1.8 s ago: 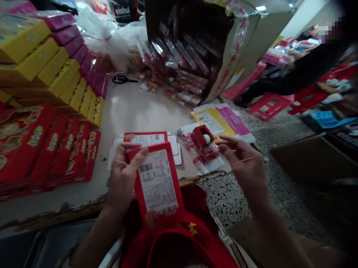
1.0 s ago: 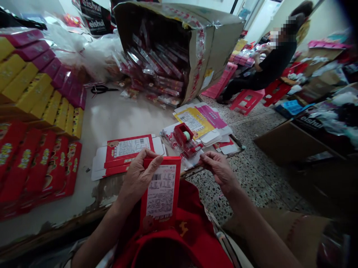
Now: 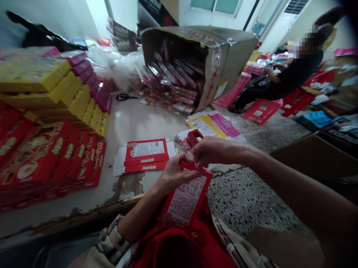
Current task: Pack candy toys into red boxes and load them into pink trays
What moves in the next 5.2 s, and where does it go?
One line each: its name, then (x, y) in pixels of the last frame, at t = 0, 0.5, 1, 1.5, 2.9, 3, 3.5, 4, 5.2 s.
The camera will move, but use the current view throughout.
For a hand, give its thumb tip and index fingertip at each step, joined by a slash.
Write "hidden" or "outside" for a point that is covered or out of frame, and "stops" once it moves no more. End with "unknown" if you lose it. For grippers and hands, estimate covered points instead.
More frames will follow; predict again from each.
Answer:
red toy box: (186, 196) (136, 150) (125, 149) (131, 144) (125, 149) (127, 148) (140, 154) (128, 157) (134, 153)
clear pack of toy food: hidden hidden hidden (148, 103) (159, 70) (173, 60) (163, 108) (139, 107) (141, 138)
left hand: (205, 174)/(192, 166) (134, 162)/(123, 155) (114, 161)/(120, 156) (135, 146)/(125, 131) (147, 154)/(109, 133) (149, 154)/(109, 132) (160, 163)/(131, 133) (151, 167)/(114, 138) unknown
right hand: (198, 167)/(196, 162) (169, 138)/(173, 138) (148, 103)/(143, 103) (146, 111)/(140, 108) (155, 89)/(161, 98) (164, 91)/(165, 102) (159, 117)/(168, 133) (136, 131)/(151, 139) (133, 160)/(135, 123)

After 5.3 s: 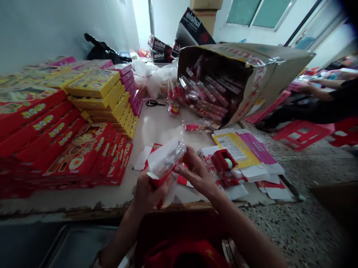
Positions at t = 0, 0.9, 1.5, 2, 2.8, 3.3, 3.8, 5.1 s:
red toy box: (165, 167) (171, 176) (172, 180) (169, 179) (172, 183) (171, 183) (172, 185) (205, 222)
left hand: (169, 180)/(160, 164) (161, 169)/(153, 157) (170, 171)/(165, 166) (164, 182)/(162, 168) (171, 173)/(170, 164) (171, 177)/(166, 164) (170, 180)/(165, 173) (216, 187)/(209, 192)
right hand: (176, 167)/(181, 139) (188, 168)/(191, 154) (179, 169)/(174, 163) (185, 176)/(176, 165) (185, 166)/(181, 164) (181, 164)/(178, 163) (184, 175)/(179, 173) (246, 188)/(246, 193)

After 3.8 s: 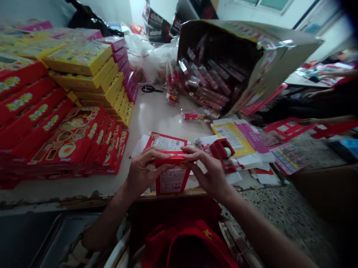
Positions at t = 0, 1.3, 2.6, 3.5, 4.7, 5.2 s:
red toy box: (172, 172) (204, 204) (135, 178) (63, 126) stops
red toy box: (167, 144) (167, 144) (167, 144) (166, 146) (163, 172) (168, 166)
left hand: (171, 166)/(165, 160) (215, 173)/(208, 178) (105, 209)/(123, 185) (168, 146)/(169, 136) (178, 159)/(171, 158) (181, 171)/(173, 161)
right hand: (185, 162)/(181, 159) (242, 173)/(240, 177) unknown

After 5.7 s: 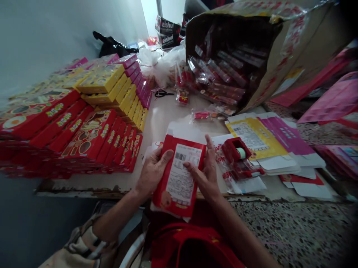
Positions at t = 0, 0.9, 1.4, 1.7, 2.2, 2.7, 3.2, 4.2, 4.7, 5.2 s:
red toy box: (179, 176) (174, 194) (178, 192) (179, 191) (183, 195) (190, 193) (196, 200) (199, 209) (162, 167) (157, 154)
left hand: (170, 151)/(173, 151) (161, 166)/(167, 165) (172, 163)/(170, 165) (173, 159)/(172, 163) (185, 169)/(176, 166) (193, 165)/(189, 164) (204, 168)/(196, 167) (226, 195)/(212, 178) (158, 177)/(150, 163) (157, 156)/(153, 148)

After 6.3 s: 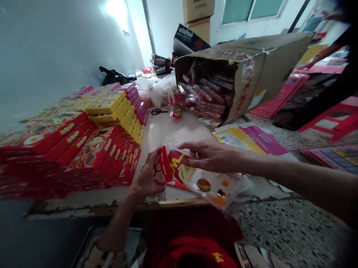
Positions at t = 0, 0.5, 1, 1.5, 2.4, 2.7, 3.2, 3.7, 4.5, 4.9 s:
red toy box: (159, 170) (167, 172) (165, 169) (154, 180) (151, 180) (152, 180) (153, 181) (153, 178) (191, 212) (193, 209)
clear pack of toy food: (204, 179) (214, 184) (205, 170) (153, 156) hidden hidden hidden hidden hidden hidden
left hand: (167, 181)/(161, 146) (174, 184)/(184, 157) (177, 183)/(183, 153) (139, 164)/(142, 157) (140, 167)/(133, 163) (144, 173)/(143, 171) (146, 169)/(144, 168) (153, 181)/(145, 173) (188, 177)/(187, 184) (192, 175)/(190, 181)
right hand: (184, 162)/(175, 152) (190, 168)/(190, 166) (219, 165)/(222, 166) (156, 161)/(161, 146) (163, 165)/(163, 161) (163, 169)/(152, 164) (158, 168)/(154, 165) (160, 174)/(153, 169) (233, 163)/(236, 169) (247, 179)/(250, 185)

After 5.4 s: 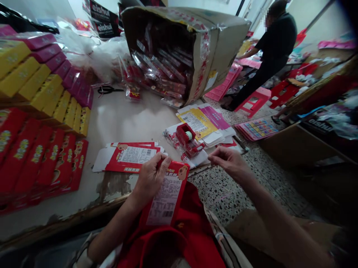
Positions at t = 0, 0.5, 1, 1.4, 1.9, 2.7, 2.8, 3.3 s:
red toy box: (167, 194) (169, 202) (155, 207) outside outside stops
left hand: (170, 158)/(169, 166) (189, 175)/(180, 169) (167, 250)/(162, 188) outside outside (135, 162)/(137, 147) (135, 165)/(139, 144) (135, 160)/(138, 140)
right hand: (203, 156)/(207, 160) (185, 167)/(188, 169) (163, 179)/(172, 174) (151, 189)/(159, 189) (152, 182)/(158, 183) (154, 164)/(158, 158) (154, 165)/(158, 159) (158, 162)/(159, 157)

